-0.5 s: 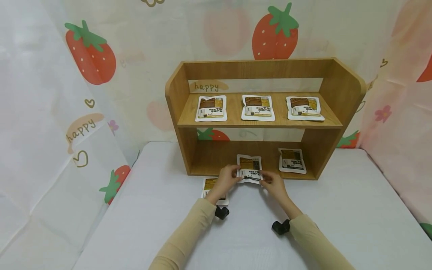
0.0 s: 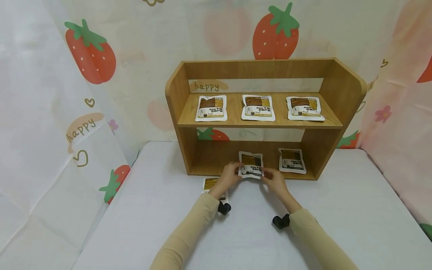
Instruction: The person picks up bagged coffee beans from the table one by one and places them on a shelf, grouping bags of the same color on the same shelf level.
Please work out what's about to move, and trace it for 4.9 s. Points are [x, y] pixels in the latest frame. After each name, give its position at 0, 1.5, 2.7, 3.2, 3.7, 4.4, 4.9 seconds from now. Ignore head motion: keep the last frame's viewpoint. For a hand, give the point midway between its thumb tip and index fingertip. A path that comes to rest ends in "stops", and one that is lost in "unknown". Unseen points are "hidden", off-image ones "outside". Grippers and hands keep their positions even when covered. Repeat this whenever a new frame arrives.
left hand: [238, 168] [239, 163] [233, 167] [229, 172] [219, 177] [206, 185] [204, 190]
right hand: [256, 170] [256, 164] [247, 166] [238, 172] [231, 180] [225, 187] [224, 190]

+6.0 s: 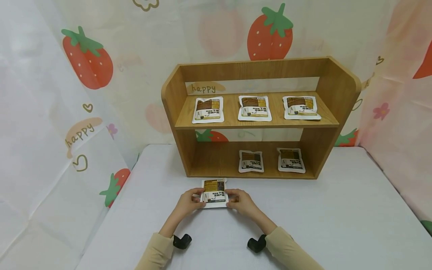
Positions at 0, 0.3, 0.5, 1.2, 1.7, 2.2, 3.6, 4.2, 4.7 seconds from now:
white and yellow coffee bag: [215, 193] [214, 191] [214, 190] [215, 183] [216, 179] [215, 176] [215, 165] [214, 163] [215, 161]
left hand: [203, 192] [203, 191] [203, 190] [204, 184] [205, 180] [204, 178] [203, 168] [203, 165] [203, 163]
right hand: [222, 193] [223, 192] [223, 191] [224, 185] [224, 181] [223, 178] [223, 170] [221, 166] [219, 165]

